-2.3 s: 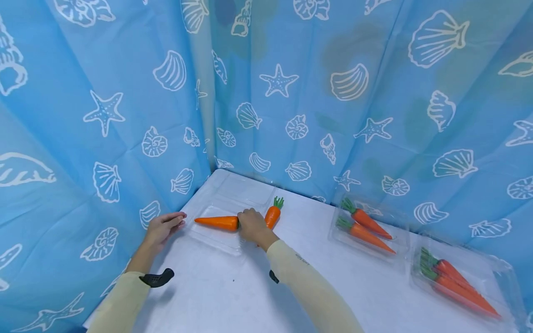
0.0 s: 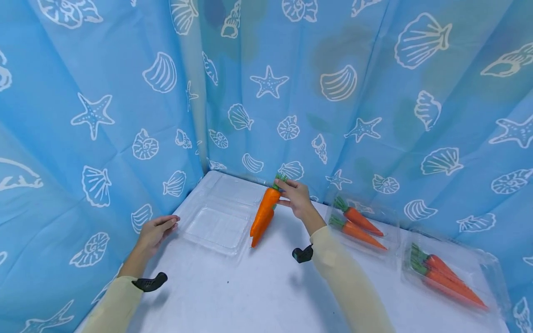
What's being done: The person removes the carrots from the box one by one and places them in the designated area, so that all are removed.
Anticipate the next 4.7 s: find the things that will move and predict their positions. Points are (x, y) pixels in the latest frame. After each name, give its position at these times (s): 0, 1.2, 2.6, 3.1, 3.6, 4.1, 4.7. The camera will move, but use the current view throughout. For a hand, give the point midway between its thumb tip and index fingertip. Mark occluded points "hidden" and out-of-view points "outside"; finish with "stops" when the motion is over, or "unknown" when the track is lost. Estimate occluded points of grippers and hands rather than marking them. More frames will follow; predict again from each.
orange toy carrot: (268, 203) (280, 228) (277, 227) stops
right hand: (281, 180) (292, 209) (292, 211) (287, 214) (285, 214) (282, 216) (285, 220)

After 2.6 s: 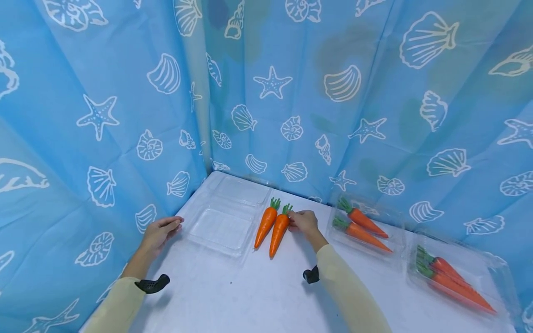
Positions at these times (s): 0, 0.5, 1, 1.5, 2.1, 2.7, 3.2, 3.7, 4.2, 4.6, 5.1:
clear plastic clamshell box: (366, 228) (366, 228) (366, 228) (366, 228) (366, 228) (366, 228) (366, 228) (366, 228) (364, 230) (354, 230) (338, 234)
orange toy carrot: (362, 218) (362, 218) (362, 218) (362, 218) (362, 218) (362, 218) (362, 218) (362, 218) (361, 220) (352, 220) (335, 223)
orange toy carrot: (361, 233) (361, 233) (361, 233) (361, 233) (361, 233) (361, 233) (361, 233) (361, 233) (362, 235) (355, 237) (340, 243)
left hand: (188, 217) (188, 217) (189, 217) (190, 217) (191, 216) (186, 202) (214, 194) (256, 194) (296, 209) (310, 217) (305, 225)
right hand: (295, 212) (290, 215) (288, 215) (286, 217) (288, 221) (298, 220) (349, 207) (398, 218) (390, 227) (383, 228) (366, 234)

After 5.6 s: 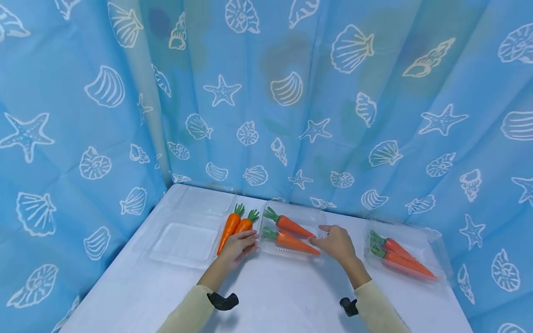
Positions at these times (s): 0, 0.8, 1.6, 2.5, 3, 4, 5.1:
orange toy carrot: (290, 225) (286, 226) (276, 225) stops
orange toy carrot: (290, 241) (284, 241) (271, 245) stops
right hand: (317, 231) (314, 235) (272, 239) (273, 241) (269, 238) (266, 243) (263, 242)

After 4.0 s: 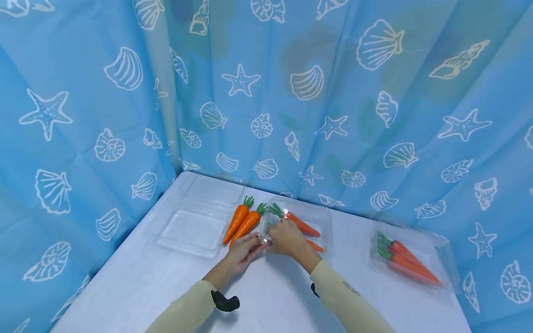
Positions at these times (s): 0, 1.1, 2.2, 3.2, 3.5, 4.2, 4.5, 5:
orange toy carrot: (311, 245) (311, 245) (311, 245) (287, 234) stops
left hand: (267, 233) (266, 234) (263, 233) (263, 230) (279, 234) (290, 239) (290, 237) (285, 236)
right hand: (274, 238) (272, 236) (288, 226) (304, 236) (305, 236) (305, 236) (310, 236) (314, 239)

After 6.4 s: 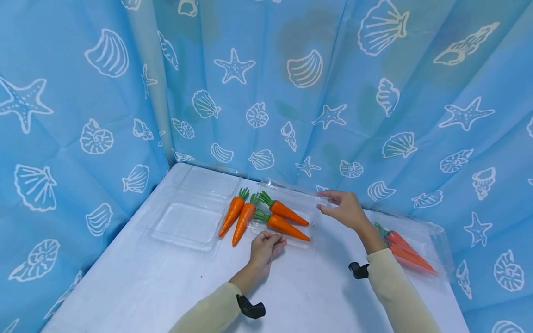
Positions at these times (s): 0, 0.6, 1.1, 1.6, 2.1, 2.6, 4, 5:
clear plastic clamshell box: (287, 218) (287, 217) (287, 218) (286, 218) (287, 219) (286, 218) (284, 223) (279, 237)
orange toy carrot: (284, 211) (284, 211) (284, 211) (284, 211) (284, 211) (284, 211) (277, 217) (274, 234)
orange toy carrot: (283, 227) (283, 227) (283, 227) (283, 227) (283, 227) (283, 227) (281, 236) (277, 254)
left hand: (283, 231) (282, 231) (282, 233) (281, 234) (277, 230) (260, 223) (255, 233) (246, 251)
right hand: (319, 200) (329, 185) (325, 197) (315, 208) (315, 208) (315, 208) (280, 214) (275, 232)

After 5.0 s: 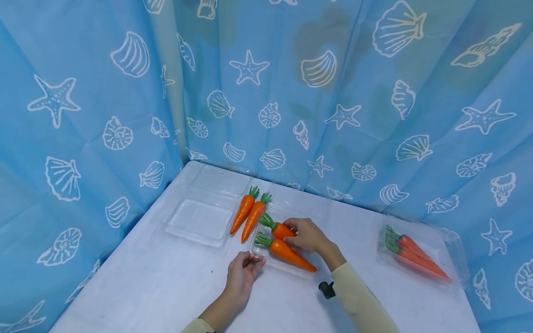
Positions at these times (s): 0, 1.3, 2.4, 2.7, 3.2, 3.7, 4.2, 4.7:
orange toy carrot: (285, 232) (287, 238) (286, 233) (292, 225) (319, 207) (343, 209) (338, 221) (334, 221)
right hand: (285, 231) (287, 235) (286, 230) (293, 219) (320, 201) (347, 202) (341, 216) (338, 217)

